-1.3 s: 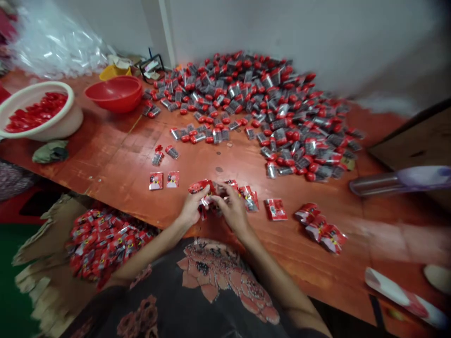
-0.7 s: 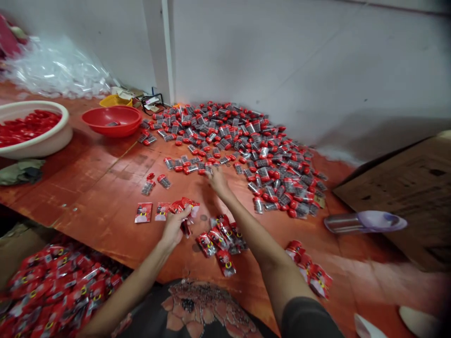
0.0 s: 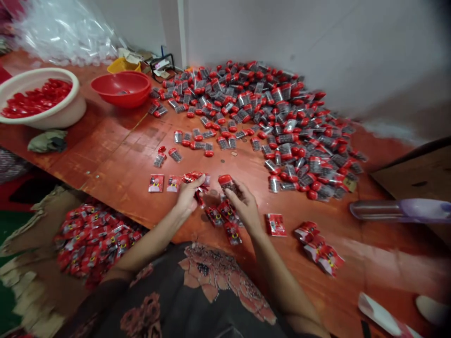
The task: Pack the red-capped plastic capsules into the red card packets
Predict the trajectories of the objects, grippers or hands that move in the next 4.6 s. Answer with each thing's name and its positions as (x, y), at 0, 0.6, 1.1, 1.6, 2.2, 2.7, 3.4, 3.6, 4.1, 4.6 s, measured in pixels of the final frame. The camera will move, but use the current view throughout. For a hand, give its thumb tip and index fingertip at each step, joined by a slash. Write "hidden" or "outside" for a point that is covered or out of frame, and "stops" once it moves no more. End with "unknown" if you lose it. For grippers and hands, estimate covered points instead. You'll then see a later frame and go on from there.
bunch of red card packets: (195, 179) (199, 185) (202, 188) (202, 185) (204, 189) (203, 187) (208, 189) (209, 192) stops
red-capped plastic capsule: (228, 184) (230, 199) (235, 204) (232, 205) (238, 209) (237, 212) (243, 215) (242, 216) (241, 214) (237, 216)
left hand: (207, 175)/(205, 178) (212, 180)/(210, 186) (216, 184)/(213, 190) (218, 189)/(212, 189) (221, 193)/(213, 197) (222, 192)/(214, 193) (226, 199)/(216, 198) (229, 204)/(219, 201) stops
right hand: (228, 189)/(229, 174) (226, 201)/(229, 184) (229, 203)/(231, 186) (228, 206)/(226, 189) (229, 209)/(232, 194) (230, 210)/(233, 196) (233, 212)/(232, 198) (230, 213)/(232, 196) (229, 211)/(232, 196) (225, 215)/(227, 197)

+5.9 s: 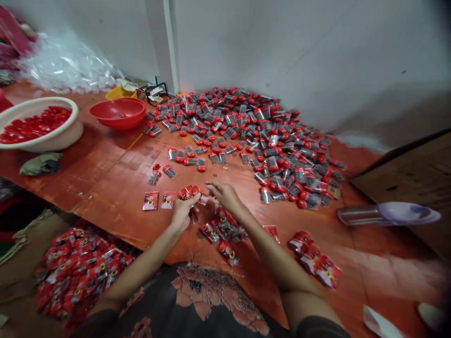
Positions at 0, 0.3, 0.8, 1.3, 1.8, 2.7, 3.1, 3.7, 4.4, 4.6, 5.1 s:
bunch of red card packets: (190, 194) (186, 194) (190, 195) (194, 199) (198, 202) (203, 210) (190, 208) (185, 197) (184, 197) (190, 197) (193, 198)
red-capped plastic capsule: (223, 158) (222, 158) (227, 187) (219, 213) (221, 218) (223, 221) (230, 225) hidden hidden hidden hidden
red-capped plastic capsule: (214, 159) (214, 159) (214, 159) (214, 159) (214, 159) (214, 159) (214, 159) (214, 159) (221, 179) (218, 198) (221, 205)
left hand: (202, 195)/(197, 196) (196, 189)/(195, 192) (200, 190)/(199, 193) (209, 198)/(205, 201) (216, 211)/(209, 212) (220, 216)/(213, 217) (199, 202)/(204, 201) (195, 193)/(193, 200) (190, 187)/(191, 193) (196, 188)/(196, 194) (203, 192)/(201, 196)
right hand: (212, 185)/(207, 181) (222, 162)/(220, 159) (228, 195)/(224, 192) (223, 225)/(221, 208) (226, 228)/(225, 212) (224, 226)/(225, 213) (233, 226)/(235, 219) (205, 187)/(200, 181) (220, 185)/(220, 173) (219, 204)/(219, 189) (222, 212)/(224, 195)

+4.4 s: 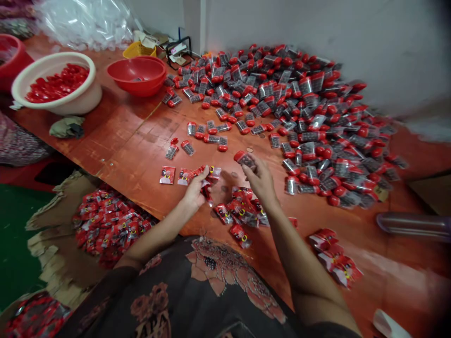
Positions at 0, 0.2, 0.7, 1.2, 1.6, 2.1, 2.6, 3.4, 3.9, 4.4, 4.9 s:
bunch of red card packets: (202, 175) (209, 176) (213, 177) (215, 178) (215, 178) (215, 178) (219, 180) (227, 184) (225, 186) (222, 187) (223, 192)
red-capped plastic capsule: (245, 161) (240, 181) (244, 189) (246, 191) (250, 191) (242, 193) (243, 194) (244, 199) (241, 200) (239, 204) (241, 205)
left hand: (211, 165)/(210, 172) (217, 167)/(216, 173) (225, 172)/(222, 176) (227, 172)/(222, 177) (228, 173)/(223, 178) (228, 174)/(224, 179) (235, 182)/(228, 186) (245, 194)/(235, 193) (242, 192)/(230, 196) (242, 201)/(229, 199) (241, 205)/(229, 205)
right hand: (244, 167)/(245, 153) (242, 187)/(244, 171) (245, 197)/(249, 178) (247, 200)/(251, 181) (250, 200)/(254, 182) (246, 203)/(247, 185) (247, 205)/(248, 191) (249, 207)/(245, 197) (247, 209)/(242, 199) (242, 213)/(246, 204) (242, 213)/(248, 201)

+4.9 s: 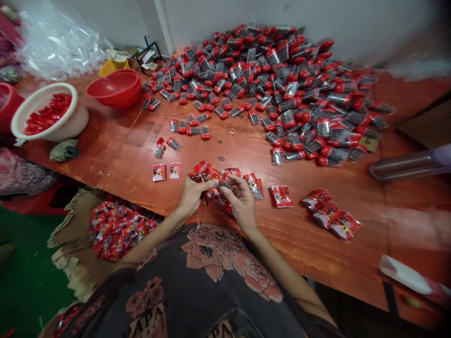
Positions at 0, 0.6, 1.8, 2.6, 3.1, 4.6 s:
red-capped plastic capsule: (276, 156) (276, 156) (233, 173) (223, 178) (227, 181) (222, 179)
left hand: (219, 180)/(210, 184) (220, 180)/(216, 183) (213, 161)/(211, 168) (215, 163)/(212, 169) (221, 174)/(215, 166) (224, 179)/(216, 183)
right hand: (223, 188)/(227, 177) (225, 191)/(227, 183) (236, 178)/(236, 164) (227, 185)/(225, 169) (230, 188)/(226, 170) (226, 189)/(226, 172)

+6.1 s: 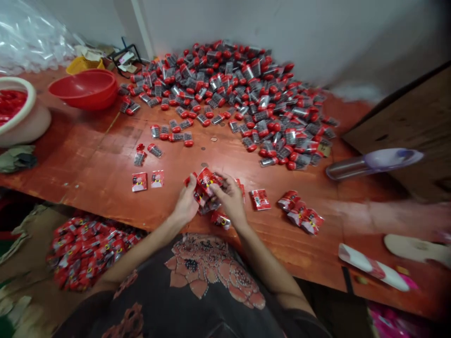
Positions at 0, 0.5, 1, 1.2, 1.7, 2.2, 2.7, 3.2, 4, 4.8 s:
bunch of red card packets: (195, 185) (192, 177) (185, 176) (187, 175) (185, 179) (188, 185) (187, 186) (189, 186) (186, 185) (189, 187)
red-capped plastic capsule: (249, 145) (249, 145) (237, 154) (235, 158) (226, 174) (209, 189) (211, 190) (214, 189) (212, 195) (215, 195)
left hand: (196, 173)/(203, 177) (200, 171)/(198, 167) (197, 173)/(193, 169) (197, 171)/(194, 169) (196, 172)/(192, 177) (197, 174)/(194, 178) (196, 175)/(194, 177) (198, 178)/(195, 178) (196, 177)/(192, 177) (199, 180)/(197, 180)
right hand: (212, 185)/(213, 172) (230, 154)/(227, 153) (234, 160)/(229, 160) (237, 161)/(234, 156) (228, 181)/(230, 171) (211, 197)/(213, 184) (213, 197)/(215, 185) (217, 199)/(218, 184) (216, 204)/(216, 189) (217, 202)/(218, 187)

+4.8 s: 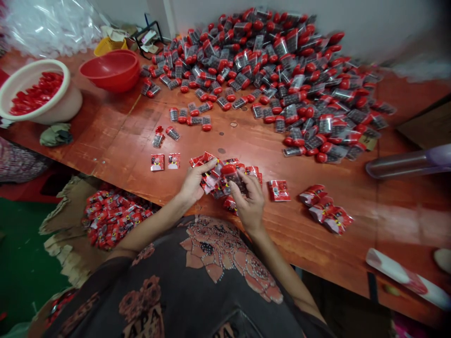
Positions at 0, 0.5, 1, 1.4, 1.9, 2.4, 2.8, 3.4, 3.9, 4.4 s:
bunch of red card packets: (205, 167) (204, 166) (205, 168) (204, 170) (205, 169) (203, 170) (204, 171) (202, 169) (203, 173) (204, 180)
red-capped plastic capsule: (232, 176) (227, 176) (229, 184) (229, 181) (228, 180) (226, 178) (226, 178) (225, 181) (222, 183) (230, 177)
left hand: (217, 160)/(214, 161) (219, 162)/(214, 162) (221, 165)/(217, 165) (218, 171)/(217, 168) (221, 175)/(216, 168) (218, 168)/(214, 167) (219, 169)/(214, 168) (218, 180)/(212, 171) (218, 178)/(212, 174) (217, 177)/(215, 171)
right hand: (233, 185)/(236, 168) (230, 188)/(230, 174) (230, 189)/(229, 178) (234, 186)/(232, 175) (231, 186)/(230, 175) (233, 187)/(232, 176) (232, 186)/(230, 174) (224, 190)/(224, 180) (226, 189)/(224, 174) (236, 183)/(235, 177)

